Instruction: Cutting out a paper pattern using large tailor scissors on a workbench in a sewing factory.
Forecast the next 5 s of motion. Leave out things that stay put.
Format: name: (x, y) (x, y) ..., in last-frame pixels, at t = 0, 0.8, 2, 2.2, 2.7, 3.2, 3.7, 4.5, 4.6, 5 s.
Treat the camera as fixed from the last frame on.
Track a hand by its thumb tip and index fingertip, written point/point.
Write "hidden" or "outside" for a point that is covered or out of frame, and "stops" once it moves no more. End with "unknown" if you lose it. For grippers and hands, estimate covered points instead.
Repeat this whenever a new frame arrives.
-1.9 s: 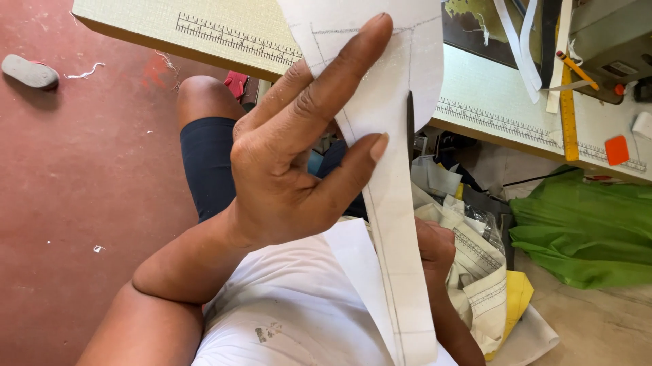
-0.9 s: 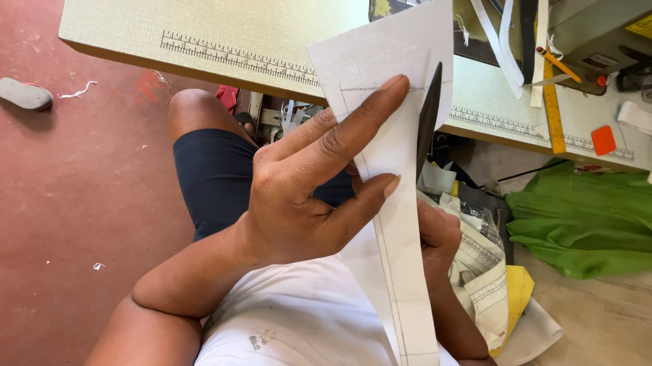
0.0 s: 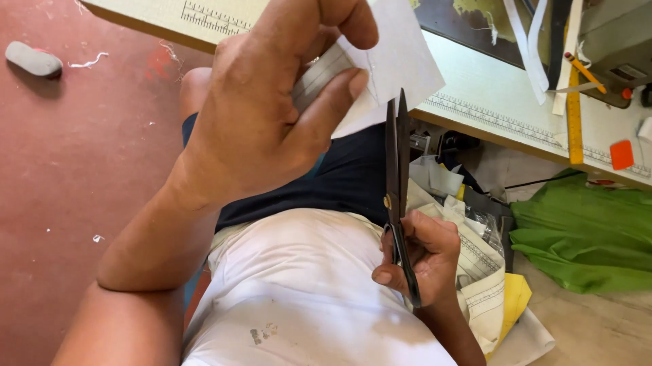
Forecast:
large black tailor scissors: (394, 198) (385, 196) (386, 193) (389, 193) (391, 188) (407, 187) (423, 176) (397, 187) (396, 192) (396, 196)
white paper pattern strip: (362, 71) (348, 93) (346, 89) (360, 93) (369, 105) (350, 106) (360, 88) (374, 65) (383, 55) (382, 70)
left hand: (353, 72)/(361, 48) (352, 98)/(358, 76) (353, 89)/(359, 41) (359, 94)/(372, 47) (365, 101)/(380, 54) (364, 98)/(364, 79) outside (381, 83)/(386, 36) (389, 72)/(385, 32) (392, 77)/(386, 42)
right hand: (376, 274)/(390, 251) (364, 275)/(388, 249) (360, 264)/(395, 253) (360, 266)/(389, 246) (359, 257)/(392, 246) (373, 251)/(393, 237) (390, 235)/(399, 233) (376, 254)/(383, 242) (378, 264)/(383, 245) (380, 278)/(383, 243)

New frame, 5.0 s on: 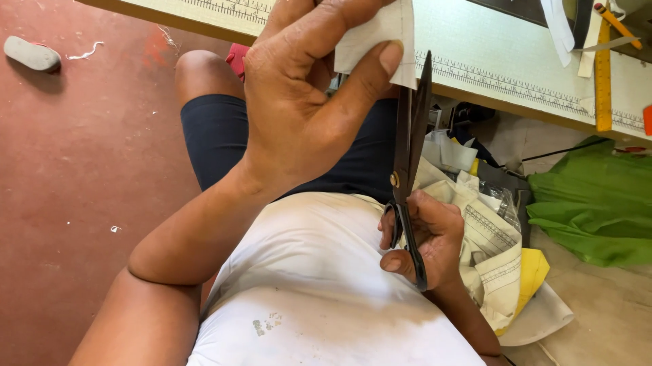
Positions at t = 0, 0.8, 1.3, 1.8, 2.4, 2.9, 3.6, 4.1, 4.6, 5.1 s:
large black tailor scissors: (402, 178) (404, 179) (407, 181) (405, 178) (403, 181) (409, 183) (411, 189) (398, 205) (400, 210) (403, 215)
white paper pattern strip: (379, 36) (389, 59) (393, 55) (398, 40) (377, 41) (390, 69) (405, 79) (378, 50) (386, 62) (390, 79)
left hand: (391, 44)/(382, 1) (391, 75)/(386, 14) (395, 73)/outside (403, 76)/outside (392, 85)/outside (390, 94)/outside (411, 113)/outside (385, 81)/outside (385, 99)/outside (400, 123)/outside
right hand: (387, 265)/(391, 227) (378, 264)/(404, 238) (376, 261)/(406, 234) (373, 257)/(403, 230) (371, 260)/(403, 236) (377, 266)/(414, 202) (375, 258)/(411, 234) (366, 256)/(408, 243) (369, 240)/(406, 226) (376, 236)/(413, 211)

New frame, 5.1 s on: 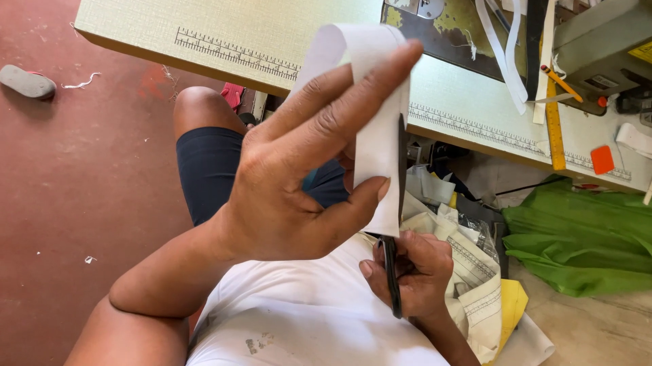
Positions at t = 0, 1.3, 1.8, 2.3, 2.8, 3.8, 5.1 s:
large black tailor scissors: (389, 244) (410, 192) (409, 186) (420, 177) (389, 222) (413, 180) (415, 166)
white paper pattern strip: (379, 132) (392, 142) (382, 136) (398, 152) (374, 123) (393, 159) (391, 161)
left hand: (387, 165)/(393, 64) (392, 166)/(397, 72) (376, 148)/(388, 66) (395, 168)/(409, 90) (379, 132)/(377, 55) (402, 173)/(409, 95) (390, 170)/(404, 98)
right hand: (364, 264)/(399, 240) (368, 263)/(389, 266) (363, 270)/(406, 269) (376, 273)/(392, 260) (372, 262)/(400, 271) (373, 264)/(385, 257) (361, 265)/(379, 257)

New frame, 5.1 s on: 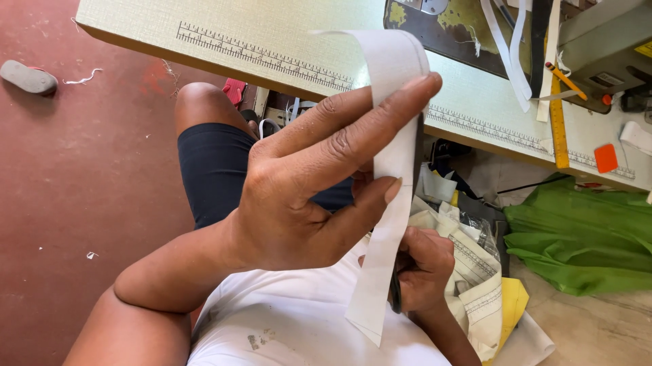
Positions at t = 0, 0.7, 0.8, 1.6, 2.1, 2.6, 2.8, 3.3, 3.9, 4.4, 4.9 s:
large black tailor scissors: (418, 163) (409, 168) (407, 169) (401, 167) (410, 167) (419, 168) (405, 153) (412, 159) (423, 159) (427, 163) (433, 163)
white paper pattern strip: (395, 158) (386, 148) (385, 149) (387, 193) (396, 207) (404, 212) (397, 207) (397, 202) (406, 168) (407, 162) (412, 166)
left hand: (394, 166)/(410, 93) (384, 149)/(396, 71) (382, 149)/(397, 73) (382, 140)/(372, 55) (392, 154)/(389, 75) (400, 166)/(407, 93) (392, 153)/(387, 64) (390, 150)/(388, 75) (403, 166)/(404, 93) (399, 162)/(398, 88) (404, 171)/(409, 101)

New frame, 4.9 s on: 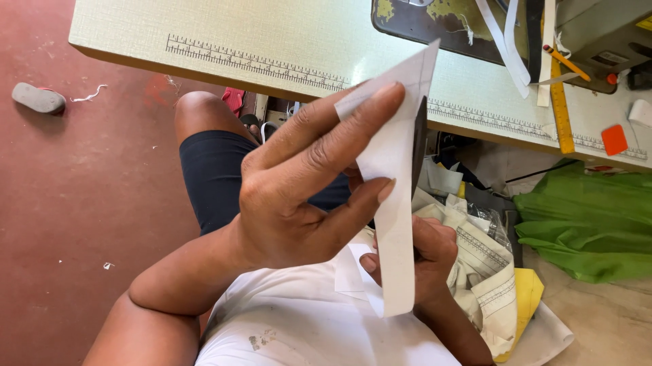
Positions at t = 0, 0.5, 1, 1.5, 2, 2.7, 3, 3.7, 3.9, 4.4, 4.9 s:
large black tailor scissors: (419, 158) (423, 149) (431, 151) (424, 103) (425, 81) (455, 90) stops
white paper pattern strip: (391, 163) (397, 167) (405, 176) (312, 117) (269, 79) (357, 168) (377, 163) (383, 187) (383, 193) (387, 194) (390, 195)
left hand: (385, 168)/(381, 98) (390, 170)/(391, 105) (399, 180)/(409, 113) (303, 71)/outside (288, 106)/(270, 85) (352, 182)/(349, 172) (374, 174)/(352, 113) (379, 175)/(370, 171) (380, 179)/(370, 170) (381, 183)/(370, 177) (382, 186)/(374, 179)
right hand: (365, 259)/(378, 242) (367, 248)/(383, 230) (368, 242)/(409, 236) (401, 151)/(445, 133) (420, 95)/(424, 95) (359, 200)/(350, 186) (395, 210)/(378, 166) (399, 179)/(412, 160) (403, 184)/(409, 172) (410, 187)/(412, 174) (413, 189)/(416, 181)

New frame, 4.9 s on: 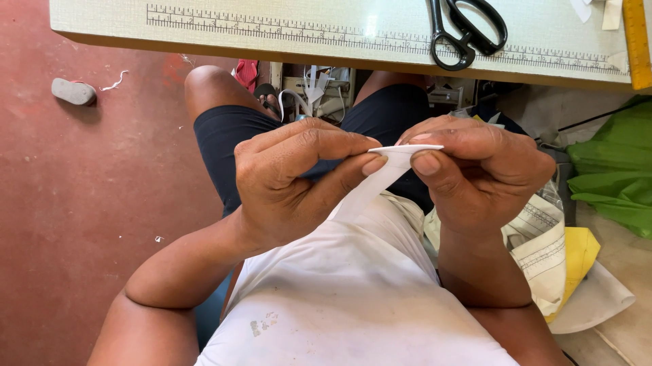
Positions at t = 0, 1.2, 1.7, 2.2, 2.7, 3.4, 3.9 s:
large black tailor scissors: (457, 24) (457, 24) (457, 24) (457, 24) (457, 24) (458, 30) (435, 35)
white paper pattern strip: (392, 166) (389, 169) (371, 162) (371, 162) (368, 175) (316, 168) (282, 146)
left hand: (380, 157)/(370, 149) (381, 162)/(366, 152) (398, 173)/(387, 141) (390, 174)/(383, 155) (382, 161)/(373, 150) (355, 130)/(343, 127) (314, 103)/(305, 90)
right hand: (421, 156)/(427, 146) (414, 160)/(417, 151) (403, 162)/(410, 153) (390, 170)/(399, 152) (382, 171)/(391, 158) (473, 52)/(486, 21) (453, 84)/(462, 65)

